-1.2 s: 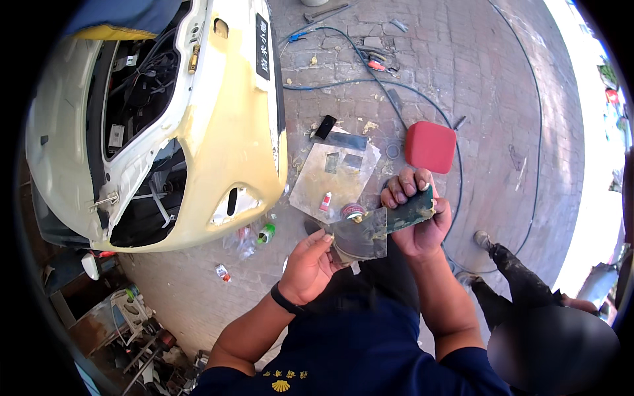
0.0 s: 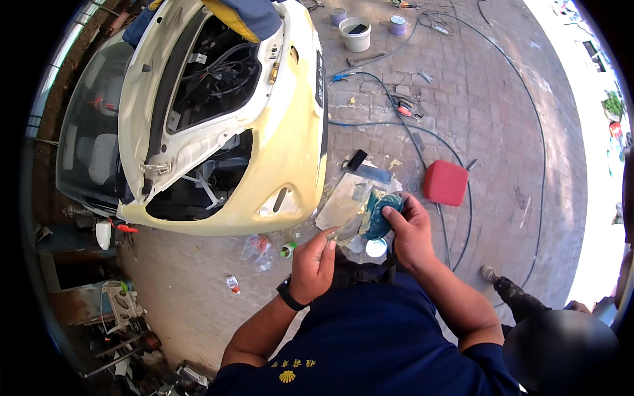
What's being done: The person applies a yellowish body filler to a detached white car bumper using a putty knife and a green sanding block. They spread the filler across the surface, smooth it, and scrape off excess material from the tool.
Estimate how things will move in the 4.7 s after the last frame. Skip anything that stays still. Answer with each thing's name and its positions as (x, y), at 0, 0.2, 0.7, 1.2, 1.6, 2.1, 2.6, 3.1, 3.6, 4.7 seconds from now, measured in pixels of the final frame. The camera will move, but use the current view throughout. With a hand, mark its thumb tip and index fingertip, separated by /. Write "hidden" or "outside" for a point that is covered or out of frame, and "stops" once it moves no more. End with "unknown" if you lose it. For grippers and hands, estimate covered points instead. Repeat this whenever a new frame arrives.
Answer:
gray metal putty scraper: (351, 228) (352, 230) (343, 228) (336, 232) (340, 245) (408, 215) (478, 198) (513, 151) (501, 63) outside
green filler spreader: (382, 215) (379, 221) (363, 224) (353, 219) (359, 219) (447, 188) (526, 175) (539, 129) (512, 50) outside
left hand: (334, 242)/(337, 230) (342, 243)/(344, 228) (346, 238)/(348, 219) (332, 248)/(336, 234) (304, 238)/(305, 251) (377, 201)/(381, 208) (460, 185)/(470, 182) (492, 140)/(501, 142) (483, 60)/(490, 63) outside
right hand: (386, 208)/(386, 196) (383, 215)/(382, 206) (366, 220)/(365, 211) (361, 218)/(362, 204) (370, 221)/(366, 206) (453, 190)/(449, 178) (538, 170)/(529, 167) (544, 125)/(539, 126) (513, 49)/(512, 54) outside

